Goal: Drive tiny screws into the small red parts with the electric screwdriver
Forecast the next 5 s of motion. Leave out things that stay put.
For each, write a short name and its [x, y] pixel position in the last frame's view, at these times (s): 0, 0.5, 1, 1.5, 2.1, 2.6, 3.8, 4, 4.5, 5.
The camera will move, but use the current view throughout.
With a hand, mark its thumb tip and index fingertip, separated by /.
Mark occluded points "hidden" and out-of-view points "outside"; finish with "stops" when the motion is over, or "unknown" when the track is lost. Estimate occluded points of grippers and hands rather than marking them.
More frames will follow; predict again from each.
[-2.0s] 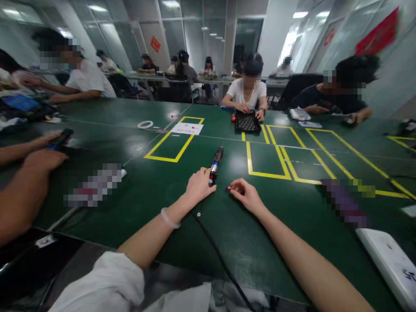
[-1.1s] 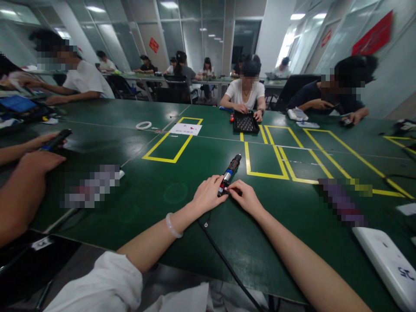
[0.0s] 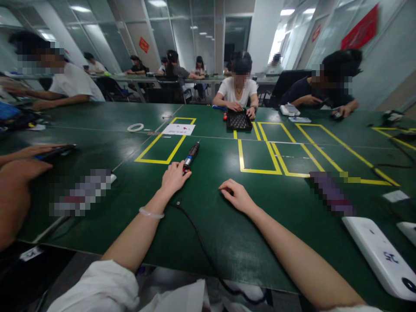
black and blue corded electric screwdriver: [190, 159] [151, 155] [149, 154] [143, 157] [143, 157] [143, 157] [143, 157] [143, 157] [151, 158] [198, 167]
left hand: [190, 172]/[185, 163] [155, 167]/[147, 163] [152, 166]/[147, 164] [214, 189]/[220, 183] [217, 193]/[217, 190] [216, 192]/[217, 189] [197, 170]/[199, 163] [163, 162]/[155, 155] [162, 172]/[154, 164] [201, 185]/[202, 170]

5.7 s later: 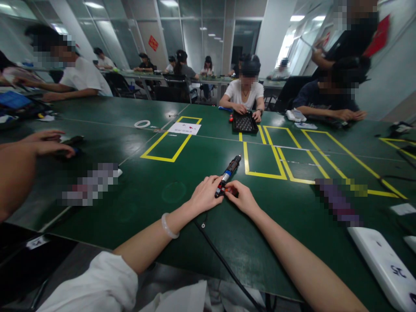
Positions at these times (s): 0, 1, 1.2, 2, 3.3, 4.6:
black and blue corded electric screwdriver: [227, 176] [184, 158] [161, 155] [152, 155] stops
left hand: [221, 197]/[225, 178] [181, 170]/[177, 159] [161, 168]/[154, 159] [171, 160]/[168, 159] [226, 192]/[226, 189] [224, 191]/[226, 188]

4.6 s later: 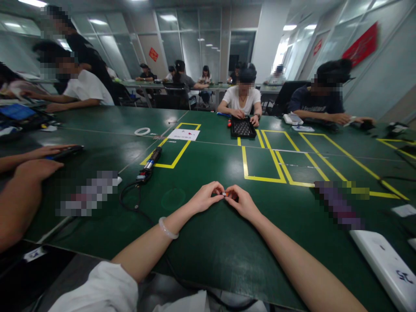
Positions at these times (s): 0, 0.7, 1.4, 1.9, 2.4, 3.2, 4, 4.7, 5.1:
black and blue corded electric screwdriver: [150, 164] [150, 164] [150, 164] [150, 164] [152, 159] [163, 161] [226, 181] stops
left hand: [223, 197]/[225, 194] [223, 196]/[224, 193] [224, 195]/[226, 191] [224, 195]/[226, 192] [164, 167]/[154, 160] [169, 174]/[162, 171] [224, 201]/[224, 183] [225, 202]/[224, 182] [223, 198]/[223, 181]

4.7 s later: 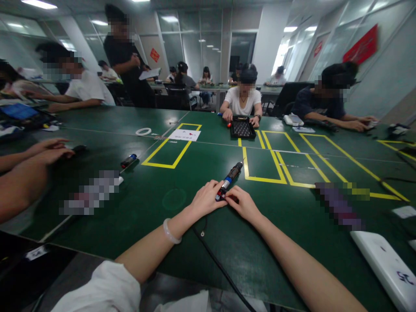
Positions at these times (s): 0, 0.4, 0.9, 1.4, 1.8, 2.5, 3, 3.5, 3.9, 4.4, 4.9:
black and blue corded electric screwdriver: [228, 181] [229, 181] [208, 169] [160, 161] [156, 161] stops
left hand: [226, 202]/[225, 183] [224, 199]/[225, 182] [205, 184]/[204, 170] [160, 172]/[155, 164] [157, 174]/[150, 169] [212, 189]/[214, 186] [224, 203]/[227, 191] [223, 201]/[222, 199] stops

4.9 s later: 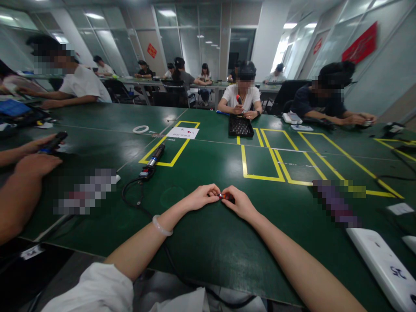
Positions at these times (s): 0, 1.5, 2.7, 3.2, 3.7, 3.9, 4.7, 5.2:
black and blue corded electric screwdriver: [152, 161] [152, 161] [152, 161] [152, 161] [152, 161] [152, 161] [165, 160] [213, 173]
left hand: [220, 199]/[220, 196] [221, 200]/[220, 196] [220, 197]/[221, 196] [222, 200]/[223, 195] [220, 196]/[221, 194] [196, 176]/[195, 169] [170, 175]/[162, 169] [211, 192]/[210, 177]

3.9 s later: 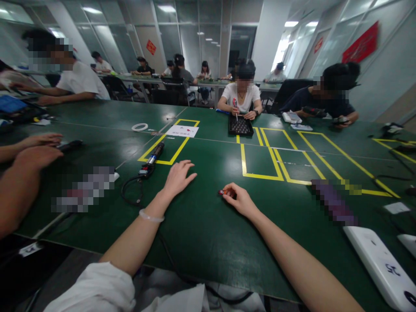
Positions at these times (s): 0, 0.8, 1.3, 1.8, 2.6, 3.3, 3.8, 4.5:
black and blue corded electric screwdriver: [152, 160] [164, 159] [213, 171] [226, 180] [225, 176] [156, 157] [147, 157] [146, 159]
left hand: [195, 175]/[195, 167] [169, 174]/[162, 167] [210, 190]/[209, 176] [219, 200]/[223, 183] [218, 192]/[218, 177] [157, 167]/[150, 161] [150, 168]/[141, 163] [196, 173]/[199, 171]
right hand: [224, 196]/[223, 193] [223, 195]/[223, 192] [224, 195]/[224, 193] [223, 196]/[223, 197] [228, 193]/[223, 191] [226, 195]/[223, 196] [226, 196]/[223, 197] [223, 197]/[225, 201]

